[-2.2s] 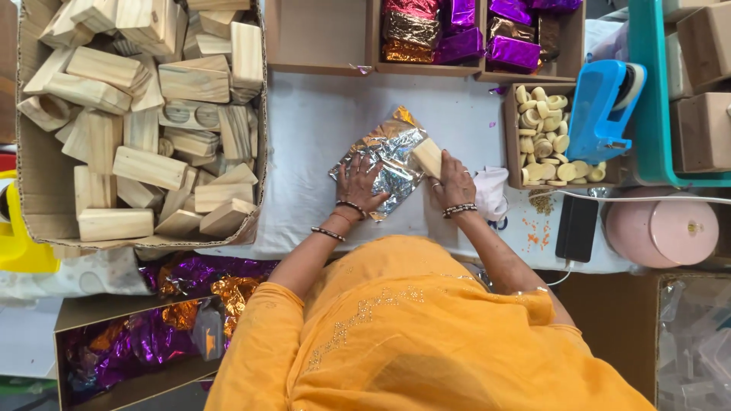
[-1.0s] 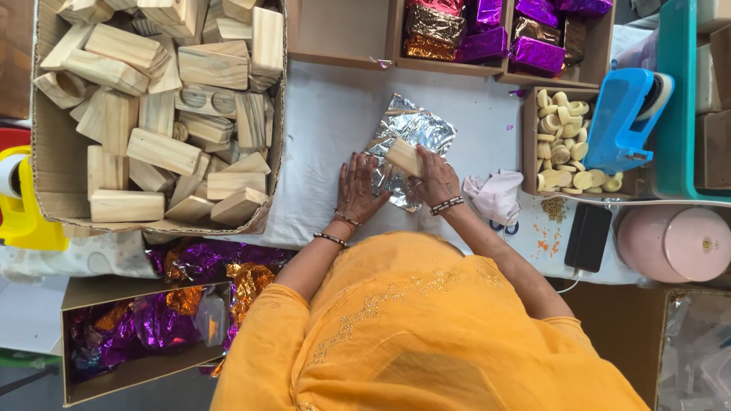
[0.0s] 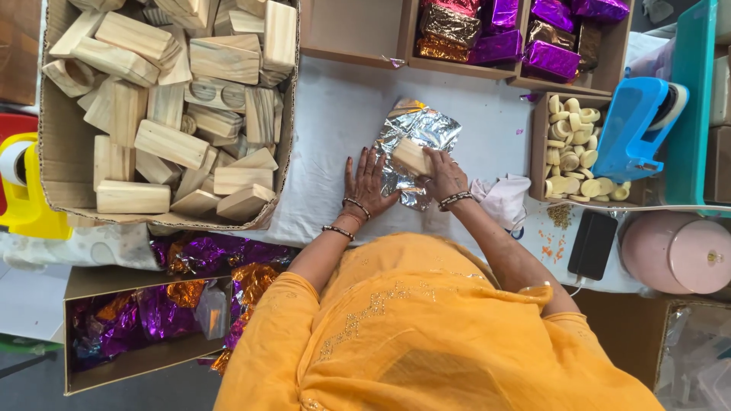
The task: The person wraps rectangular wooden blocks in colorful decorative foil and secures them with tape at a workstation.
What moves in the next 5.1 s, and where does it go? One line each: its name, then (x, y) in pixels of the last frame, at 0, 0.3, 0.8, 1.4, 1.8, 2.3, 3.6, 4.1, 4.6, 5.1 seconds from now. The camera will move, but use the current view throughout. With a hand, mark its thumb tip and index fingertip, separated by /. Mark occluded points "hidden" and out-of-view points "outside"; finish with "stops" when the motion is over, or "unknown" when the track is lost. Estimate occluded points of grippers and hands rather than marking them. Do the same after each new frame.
purple and silver foil sheet: (416, 151) (415, 148) (417, 145) (415, 152) (414, 152) (415, 155) (413, 160) (415, 158) (418, 162) (415, 166)
left hand: (398, 191)/(381, 153) (399, 193)/(381, 152) (400, 192)/(380, 153) (399, 192)/(381, 155) (399, 193)/(381, 154) (398, 189)/(382, 155) (394, 210)/(397, 195) (392, 200)/(394, 191) (399, 206)/(395, 182) (397, 218)/(403, 203)
right hand: (420, 180)/(426, 146) (413, 173)/(416, 153) (410, 191)/(418, 160) (431, 164)/(435, 146) (431, 153)/(427, 148) (425, 166)/(432, 152) (456, 198)/(455, 196) (448, 199)/(447, 181) (457, 198)/(450, 191) (432, 179)/(434, 152)

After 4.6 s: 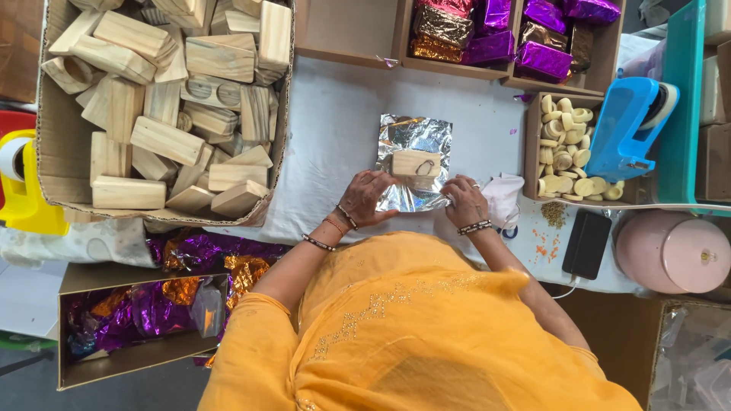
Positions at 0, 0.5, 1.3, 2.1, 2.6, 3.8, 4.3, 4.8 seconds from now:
purple and silver foil sheet: (413, 163) (410, 168) (413, 161) (425, 153) (415, 150) (412, 159) (412, 159) (407, 156)
left hand: (394, 206)/(390, 182) (392, 219)/(399, 204) (393, 194)/(395, 188) (404, 149)/(406, 143) (410, 178)/(419, 167) (400, 172)/(407, 160) (404, 170)/(410, 158) (408, 172)/(409, 163)
right hand: (452, 199)/(445, 192) (427, 181)/(429, 153) (440, 174)/(442, 162) (419, 182)/(419, 169) (418, 181)/(422, 160) (421, 137)/(423, 111) (418, 141)/(420, 136) (416, 157)/(416, 150)

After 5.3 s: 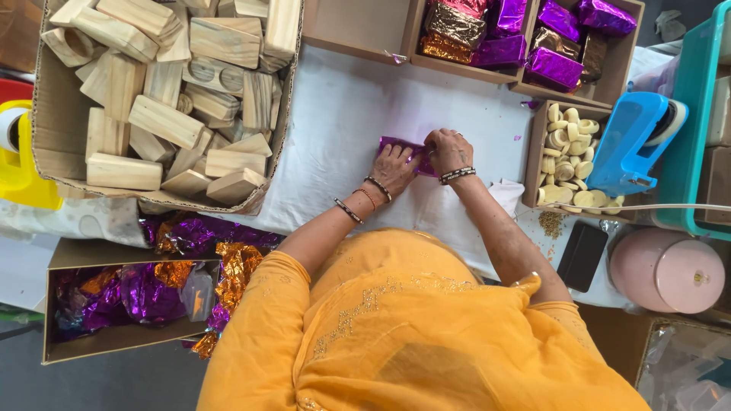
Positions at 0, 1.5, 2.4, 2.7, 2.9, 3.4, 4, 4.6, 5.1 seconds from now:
left hand: (415, 170)/(421, 152) (424, 179)/(428, 153) (418, 178)/(418, 160) (405, 171)/(416, 160) (405, 170)/(415, 162) (407, 167)/(418, 131) (411, 171)/(391, 114) (400, 164)/(406, 135) (396, 158)/(402, 153)
right hand: (431, 145)/(428, 143) (450, 168)/(452, 170) (438, 131)/(440, 117) (422, 138)/(424, 112) (425, 133)/(425, 115) (428, 135)/(427, 128) (435, 156)/(431, 151) (432, 177)/(429, 166) (430, 175)/(427, 161)

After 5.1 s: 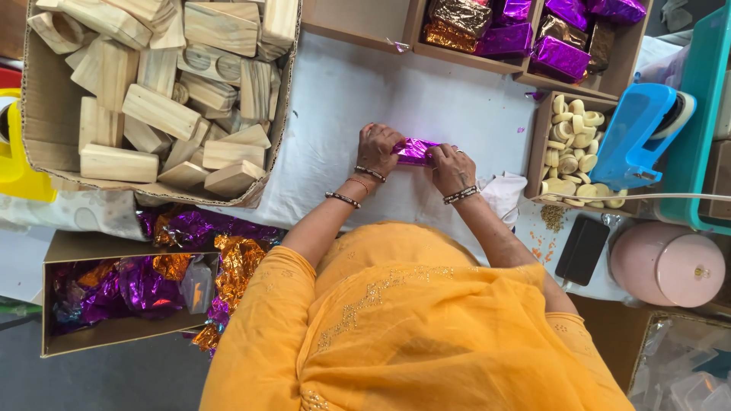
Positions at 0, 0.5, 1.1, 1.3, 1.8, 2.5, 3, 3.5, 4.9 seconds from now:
left hand: (396, 147)/(402, 141) (390, 151)/(391, 152) (413, 160)/(418, 156) (412, 161)/(413, 160) (412, 163)/(417, 158) (410, 164)/(415, 159) (406, 164)/(412, 156) (398, 159)/(406, 141) (405, 167)/(414, 154)
right hand: (431, 163)/(428, 149) (427, 164)/(432, 159) (431, 166)/(435, 160) (433, 167)/(437, 165) (459, 163)/(464, 144) (467, 154)/(469, 151) (425, 178)/(420, 154) (423, 181)/(419, 155) (651, 183)/(648, 181)

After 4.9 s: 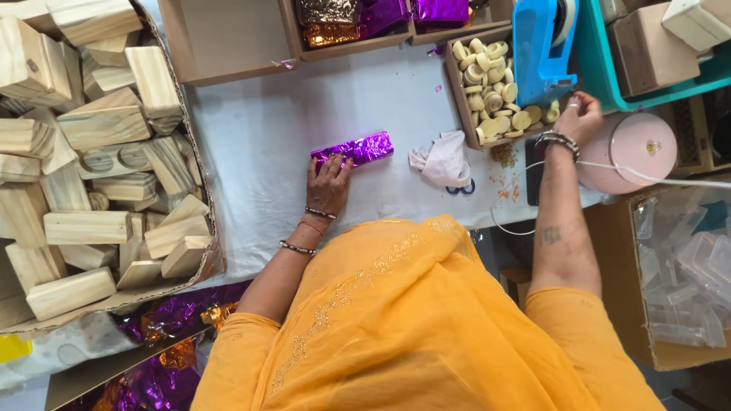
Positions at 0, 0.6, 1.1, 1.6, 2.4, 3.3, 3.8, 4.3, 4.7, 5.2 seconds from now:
piece of clear tape: hidden hidden (577, 70) (573, 72) (561, 92) (562, 92) (563, 92) (560, 101) (389, 157) (367, 156)
right hand: (577, 95)/(574, 94) (564, 69)/(563, 78) (577, 69)/(575, 77) (574, 74)/(572, 82) (561, 93)/(558, 95) (564, 92)/(562, 94) (563, 90)/(564, 95) (559, 101)/(560, 104) (397, 158)/(395, 156) (370, 157)/(369, 159)

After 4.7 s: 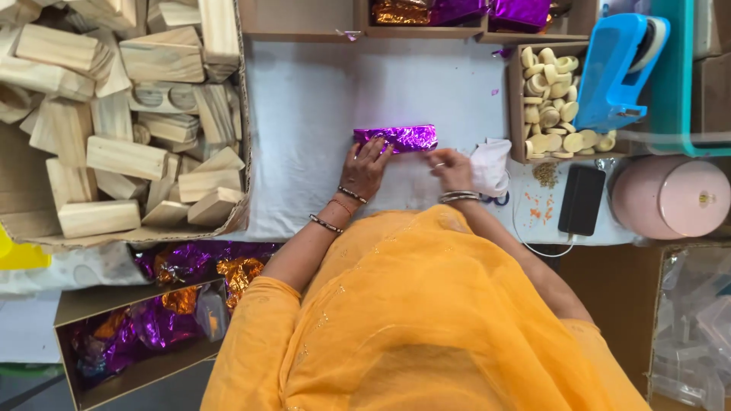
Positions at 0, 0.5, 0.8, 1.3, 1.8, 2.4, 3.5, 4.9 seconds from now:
purple and silver foil sheet: (395, 139) (394, 138) (394, 138) (394, 139) (394, 136) (393, 135) (399, 135) (419, 139)
piece of clear tape: (424, 155) (401, 150) (407, 157) (400, 149) (403, 146) hidden hidden hidden
left hand: (381, 161)/(389, 144) (379, 164)/(390, 146) (382, 165)/(392, 149) (380, 166)/(393, 148) (379, 165)/(392, 148) (379, 164)/(393, 146) (383, 148)/(392, 118) (405, 155)/(399, 120)
right hand: (432, 158)/(430, 155) (404, 152)/(403, 153) (408, 158)/(407, 161) (403, 150)/(402, 155) (401, 150)/(410, 168) (402, 148)/(401, 144) (442, 169)/(446, 156) (419, 153)/(427, 133)

